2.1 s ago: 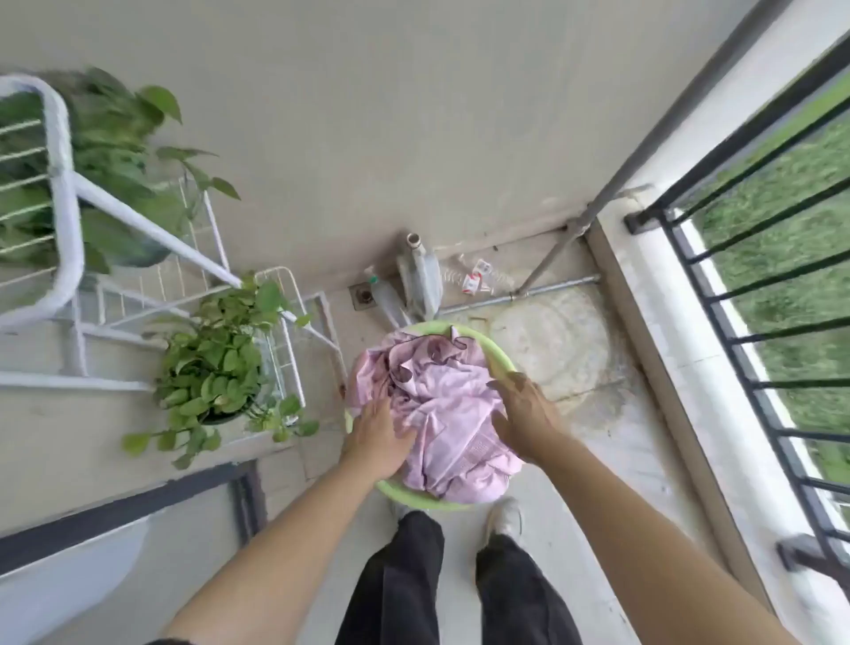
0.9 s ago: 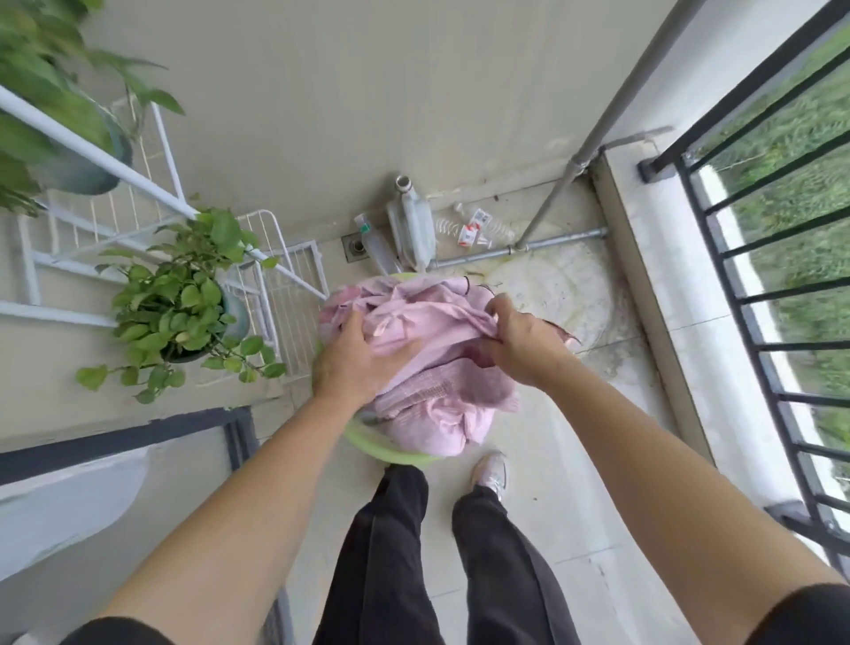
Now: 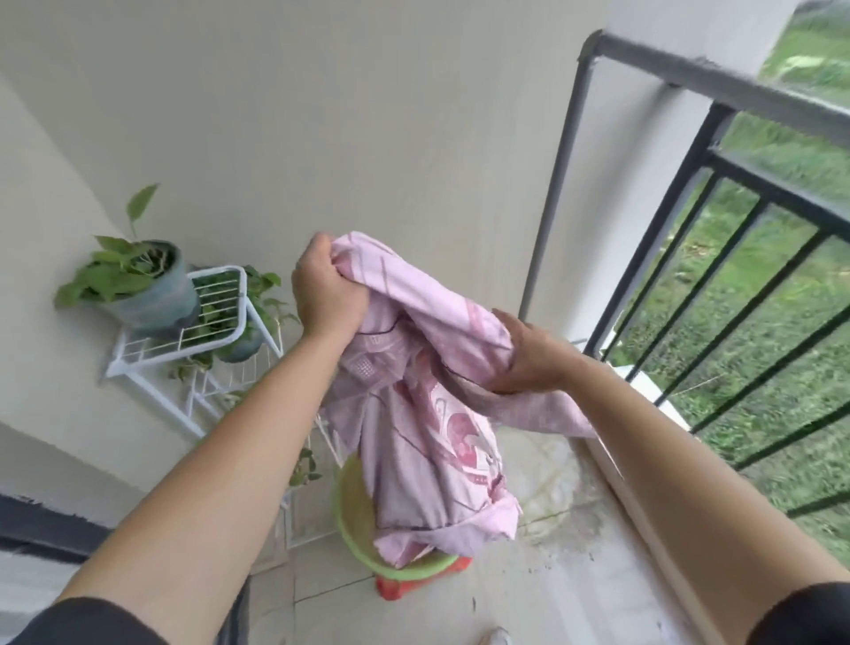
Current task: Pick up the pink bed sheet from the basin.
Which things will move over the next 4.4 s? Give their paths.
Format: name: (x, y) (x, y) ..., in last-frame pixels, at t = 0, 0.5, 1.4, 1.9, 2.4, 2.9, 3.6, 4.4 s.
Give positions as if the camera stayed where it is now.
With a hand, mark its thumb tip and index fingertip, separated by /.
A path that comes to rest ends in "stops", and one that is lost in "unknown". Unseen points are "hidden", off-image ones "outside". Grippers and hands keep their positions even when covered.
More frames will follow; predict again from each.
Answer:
pink patterned bed sheet: (425, 406) (390, 404) (408, 330) (392, 427) (380, 442) (393, 431) (461, 410) (393, 356)
left hand: (348, 259)/(344, 268) (344, 295)/(341, 267) (306, 195)/(311, 183) (339, 372)/(322, 363) (317, 298)/(326, 288) (330, 345)/(317, 337) (341, 429)/(364, 398) (304, 66)/(307, 87)
right hand: (482, 382)/(496, 309) (436, 316)/(430, 307) (627, 195)/(616, 189) (612, 380)/(609, 374) (475, 388)/(509, 329) (535, 302)/(517, 276) (547, 275)/(589, 159) (516, 286)/(518, 275)

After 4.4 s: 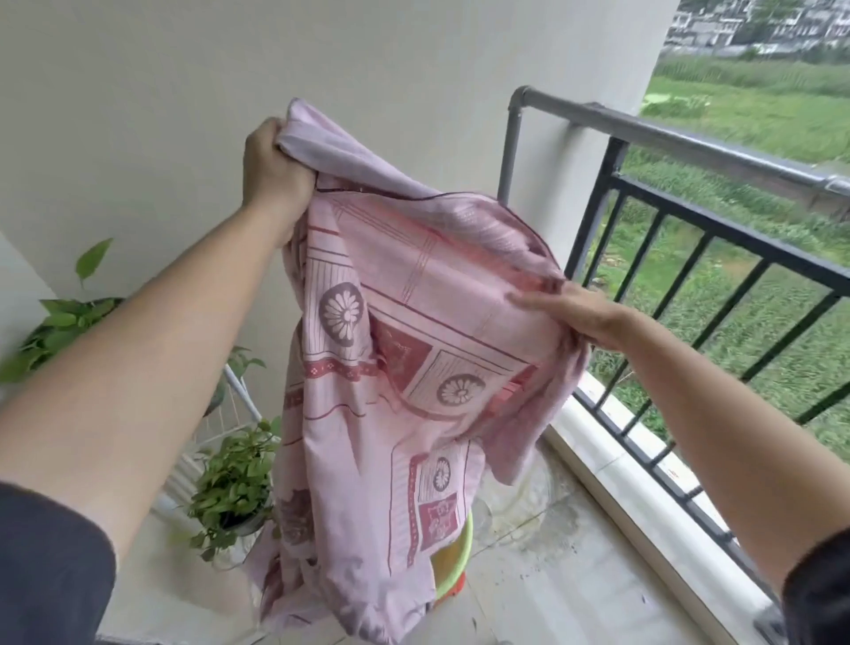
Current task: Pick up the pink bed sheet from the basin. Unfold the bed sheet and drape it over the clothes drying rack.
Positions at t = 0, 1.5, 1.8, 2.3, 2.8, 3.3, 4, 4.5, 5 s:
pink patterned bed sheet: (405, 379) (487, 404) (443, 440) (422, 348) (383, 384) (416, 376) (446, 330) (428, 201) (434, 134)
left hand: (304, 128)/(307, 147) (411, 418)/(400, 394) (350, 362)/(346, 360) (439, 111)/(437, 124) (354, 190)/(362, 198) (385, 409)/(341, 386) (353, 237)/(345, 245) outside outside
right hand: (505, 302)/(500, 293) (689, 216)/(683, 178) (655, 304)/(656, 287) (428, 432)/(491, 342) (459, 332)/(455, 330) (460, 293)/(451, 286) (539, 213)/(549, 194) outside outside

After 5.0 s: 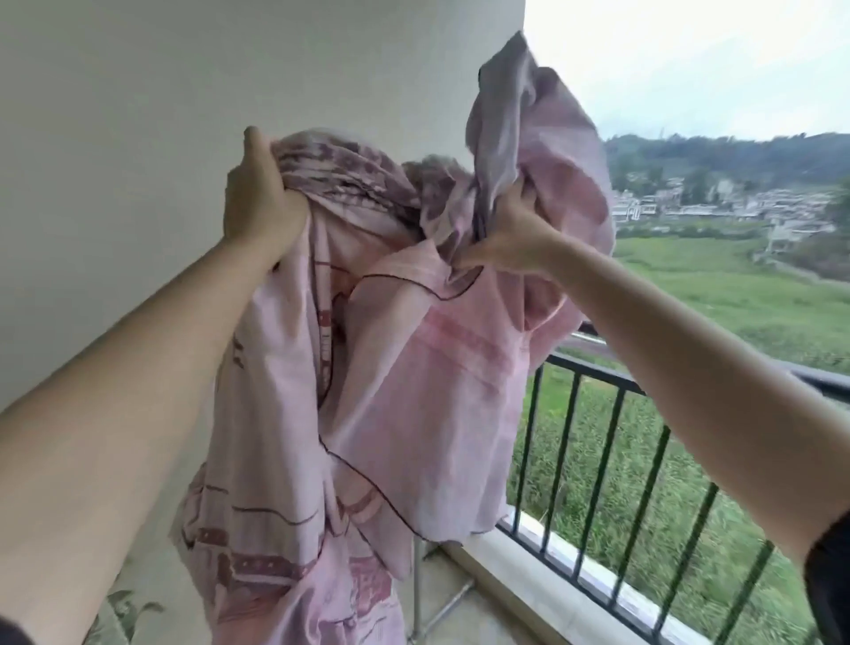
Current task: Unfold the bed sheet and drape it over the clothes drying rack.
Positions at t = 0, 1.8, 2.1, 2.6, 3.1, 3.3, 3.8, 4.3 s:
pink patterned bed sheet: (385, 352) (599, 389) (591, 397) (540, 397) (485, 417) (478, 411) (469, 363) (503, 381)
left hand: (281, 184)/(272, 161) (520, 270)/(517, 262) (524, 291)/(519, 294) (441, 267)/(417, 274) (350, 328)/(353, 327) (357, 303)/(357, 304) (372, 223)/(378, 236) (416, 352)/(423, 345)
right hand: (452, 270)/(488, 214) (660, 326)/(663, 328) (645, 353)/(648, 356) (527, 320)/(528, 312) (506, 323)/(522, 328) (491, 284)/(493, 290) (464, 296)/(467, 297) (562, 281)/(569, 282)

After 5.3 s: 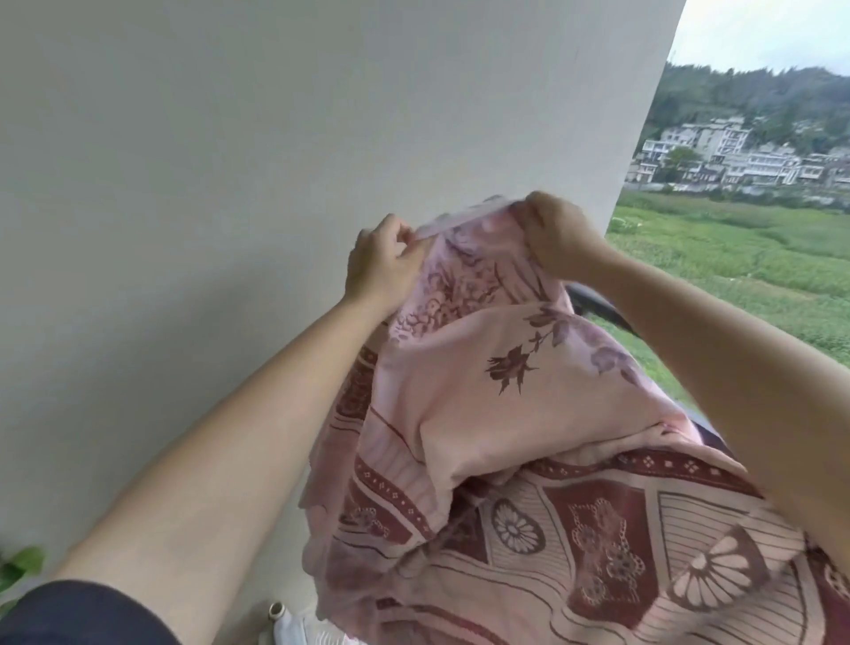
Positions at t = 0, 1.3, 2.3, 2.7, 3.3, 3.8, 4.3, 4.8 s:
pink patterned bed sheet: (525, 446) (598, 533) (596, 545) (603, 572) (558, 557) (557, 432) (550, 482) (524, 413)
left hand: (429, 229)/(409, 246) (453, 397)/(420, 395) (436, 416)/(404, 392) (411, 463)/(409, 432) (416, 406)/(412, 376) (401, 239)/(406, 247) (438, 252)/(431, 283) (376, 155)/(376, 182)
right hand: (521, 205)/(522, 231) (661, 332)/(680, 340) (681, 222)/(697, 211) (605, 269)/(604, 261) (566, 253)/(571, 279) (579, 131)/(600, 145) (535, 346)/(540, 362) (636, 204)/(644, 226)

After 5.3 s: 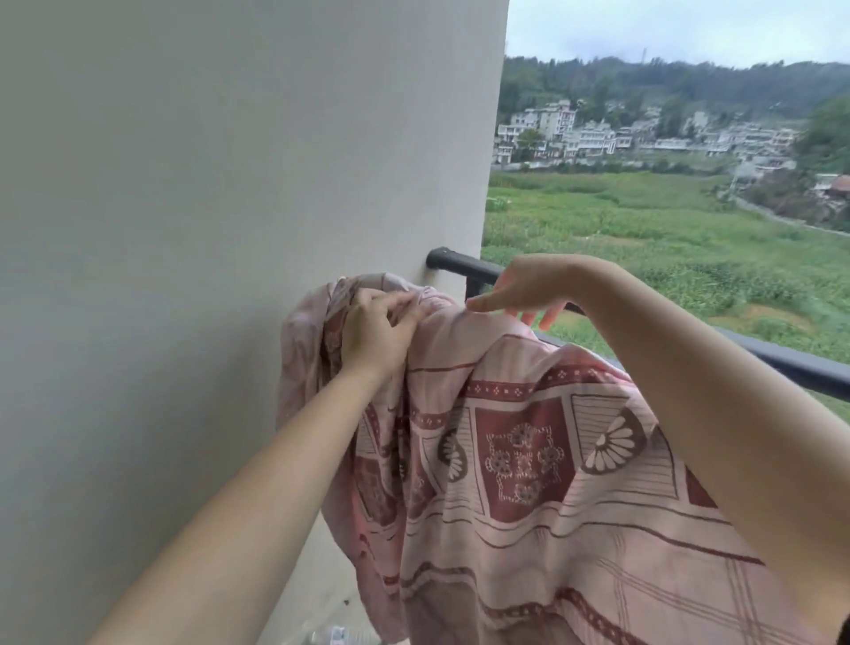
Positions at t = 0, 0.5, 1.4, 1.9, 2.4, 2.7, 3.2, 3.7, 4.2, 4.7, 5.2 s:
pink patterned bed sheet: (511, 459) (582, 549) outside outside outside outside outside outside hidden outside outside
left hand: (427, 304)/(417, 297) (387, 254)/(386, 264) (617, 344)/(598, 338) (617, 407)/(583, 381) (671, 443)/(624, 418) outside outside outside unknown
right hand: (469, 303)/(496, 314) (648, 291)/(647, 345) outside unknown

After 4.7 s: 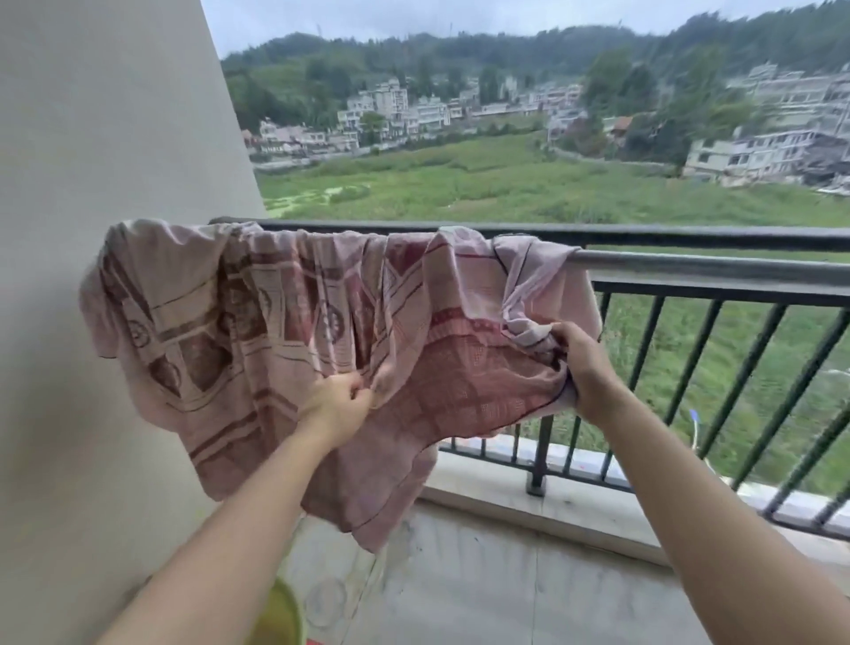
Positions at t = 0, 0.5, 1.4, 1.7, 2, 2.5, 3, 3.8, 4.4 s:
pink patterned bed sheet: (339, 346) (347, 339) (303, 343) (328, 349) (391, 330) (499, 321) (589, 358) outside outside
left hand: (365, 387)/(357, 405) (397, 375)/(376, 372) (384, 487)/(388, 461) (502, 355)/(434, 279) (504, 274)/(508, 282) (708, 275)/(700, 261) (776, 260)/(738, 238) outside outside
right hand: (547, 333)/(524, 336) (479, 447)/(483, 438) (533, 285)/(540, 284) (486, 312)/(471, 291) (595, 204)/(595, 216) (691, 212)/(683, 221) outside outside outside

